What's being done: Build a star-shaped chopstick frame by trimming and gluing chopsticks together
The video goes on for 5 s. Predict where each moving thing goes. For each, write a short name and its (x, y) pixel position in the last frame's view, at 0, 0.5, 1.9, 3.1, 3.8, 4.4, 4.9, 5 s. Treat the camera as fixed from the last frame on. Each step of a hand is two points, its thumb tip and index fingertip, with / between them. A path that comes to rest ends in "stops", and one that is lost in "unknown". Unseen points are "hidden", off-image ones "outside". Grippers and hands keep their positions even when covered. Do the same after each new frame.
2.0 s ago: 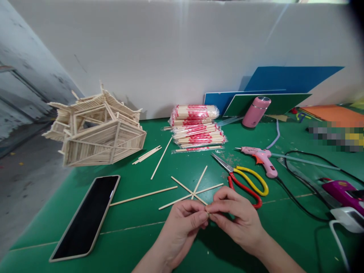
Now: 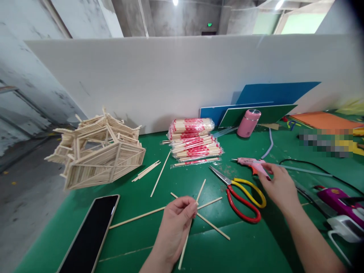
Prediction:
pink hot glue gun: (256, 165) (266, 156) (201, 182) (211, 188) (217, 185) (245, 201) stops
tiny cut chopstick piece: (197, 203) (192, 205) (197, 208) (201, 219) (196, 210) (192, 208) stops
left hand: (198, 204)/(196, 208) (193, 204)/(191, 208) (198, 211)/(199, 213) (203, 220)/(201, 220) (198, 212)/(197, 217) (190, 212)/(193, 213) stops
right hand: (257, 173)/(258, 167) (264, 166)/(262, 164) (202, 205)/(205, 189) (202, 216)/(209, 201) (215, 206)/(214, 194) (251, 224)/(246, 222) stops

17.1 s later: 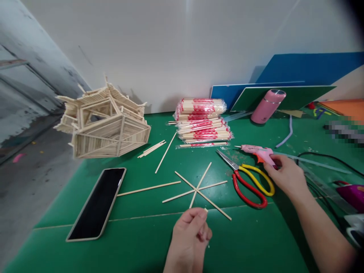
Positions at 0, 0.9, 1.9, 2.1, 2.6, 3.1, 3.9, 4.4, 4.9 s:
tiny cut chopstick piece: (206, 210) (203, 203) (203, 203) (204, 203) (197, 197) (194, 193) (196, 190) stops
left hand: (204, 211)/(204, 216) (204, 206)/(204, 207) (205, 207)/(203, 204) (204, 206)/(204, 204) (197, 220)/(199, 218) (191, 199)/(194, 199) (195, 202)/(198, 197) (196, 204)/(200, 196) (198, 204)/(200, 195)
right hand: (266, 162)/(270, 157) (211, 206)/(205, 186) (210, 207)/(203, 182) (210, 208)/(203, 181) (206, 201)/(196, 177) (204, 197)/(192, 178) (204, 198)/(195, 176) (205, 197)/(195, 179) (206, 198)/(196, 180)

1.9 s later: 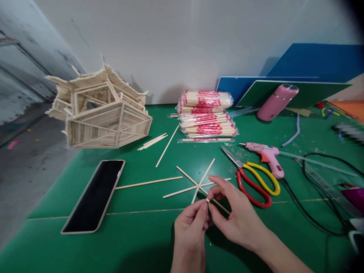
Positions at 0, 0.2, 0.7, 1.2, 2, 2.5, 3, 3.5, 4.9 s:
tiny cut chopstick piece: (208, 200) (208, 201) (201, 194) (197, 189) (199, 186) (199, 186) (199, 186) (199, 185) hidden
left hand: (209, 205)/(207, 201) (208, 204)/(208, 201) (201, 218)/(202, 216) (194, 195)/(197, 195) (197, 198)/(201, 193) (198, 200)/(203, 192) (200, 200)/(203, 191) (200, 201)/(204, 193) (198, 191)/(201, 185)
right hand: (214, 205)/(208, 179) (215, 206)/(208, 177) (209, 198)/(201, 173) (207, 194)/(195, 173) (207, 195)/(199, 172) (208, 194)/(198, 175) (209, 194)/(199, 176) (209, 194)/(200, 175) (207, 189)/(203, 169)

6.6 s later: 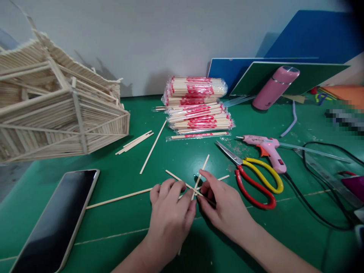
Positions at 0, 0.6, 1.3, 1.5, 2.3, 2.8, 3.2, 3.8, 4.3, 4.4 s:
left hand: (192, 197)/(195, 194) (194, 198)/(197, 197) (193, 202)/(196, 190) (192, 201)/(197, 191) (194, 202)/(197, 191) (193, 203)/(193, 197) (191, 199)/(191, 201) (190, 204)/(190, 198) (192, 204)/(194, 200) (191, 204)/(194, 200)
right hand: (204, 197)/(199, 173) (203, 195)/(199, 172) (201, 197)/(199, 172) (201, 196)/(199, 172) (201, 198)/(199, 171) (208, 204)/(203, 176) (207, 200)/(200, 178) (206, 200)/(200, 176) (200, 197)/(192, 176) (199, 197)/(192, 176)

